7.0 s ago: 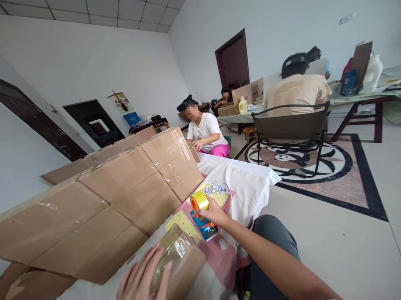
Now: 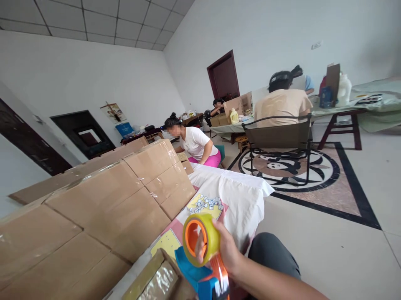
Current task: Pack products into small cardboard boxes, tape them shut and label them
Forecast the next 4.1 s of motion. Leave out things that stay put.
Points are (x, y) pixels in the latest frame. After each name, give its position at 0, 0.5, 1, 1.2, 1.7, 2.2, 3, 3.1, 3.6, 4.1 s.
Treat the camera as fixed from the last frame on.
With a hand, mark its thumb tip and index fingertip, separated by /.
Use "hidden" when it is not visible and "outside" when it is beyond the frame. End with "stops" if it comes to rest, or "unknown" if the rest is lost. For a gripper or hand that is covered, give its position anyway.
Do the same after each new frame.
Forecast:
orange and blue tape dispenser with yellow roll: (202, 254) (201, 275) (204, 221) (204, 235) stops
small taped cardboard box: (157, 283) (157, 283) (157, 283) (157, 283) (157, 283) (157, 283) (157, 283) (157, 283) (157, 283) outside
right hand: (212, 217)/(200, 241) (217, 221)/(218, 271) (200, 203)/(199, 210) (189, 221)/(193, 227) outside outside outside outside outside outside

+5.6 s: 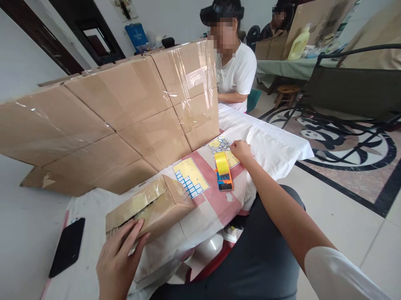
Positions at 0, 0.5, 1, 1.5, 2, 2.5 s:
small taped cardboard box: (149, 212) (130, 225) (116, 235) stops
yellow sheet of blue-edged labels: (191, 178) (191, 178) (187, 177) (191, 179) (199, 172) (192, 173)
left hand: (144, 232)/(141, 219) (125, 250)/(115, 239) (200, 215)/(194, 201) (199, 201)/(190, 190) (191, 197)/(192, 194) (192, 198)/(192, 195)
right hand: (232, 146)/(231, 147) (226, 140)/(224, 140) (194, 179)/(195, 175) (195, 189)/(195, 189) (191, 195)/(190, 196) (192, 197)/(191, 195)

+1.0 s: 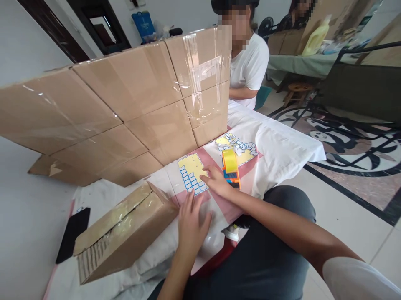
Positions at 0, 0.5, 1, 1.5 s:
yellow sheet of blue-edged labels: (194, 174) (197, 176) (207, 170) (200, 170)
left hand: (206, 213)/(201, 198) (204, 199)/(196, 187) (198, 195)/(198, 191) (199, 196)/(199, 192)
right hand: (201, 176)/(202, 172) (202, 186)/(202, 186) (198, 192)/(197, 193) (200, 194)/(198, 192)

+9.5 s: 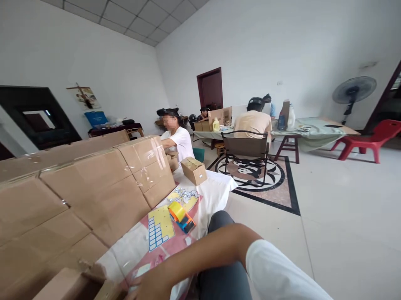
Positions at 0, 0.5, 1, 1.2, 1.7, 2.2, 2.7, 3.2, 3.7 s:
small cardboard box with flaps: hidden (87, 291) outside outside outside outside outside (122, 299) (122, 299)

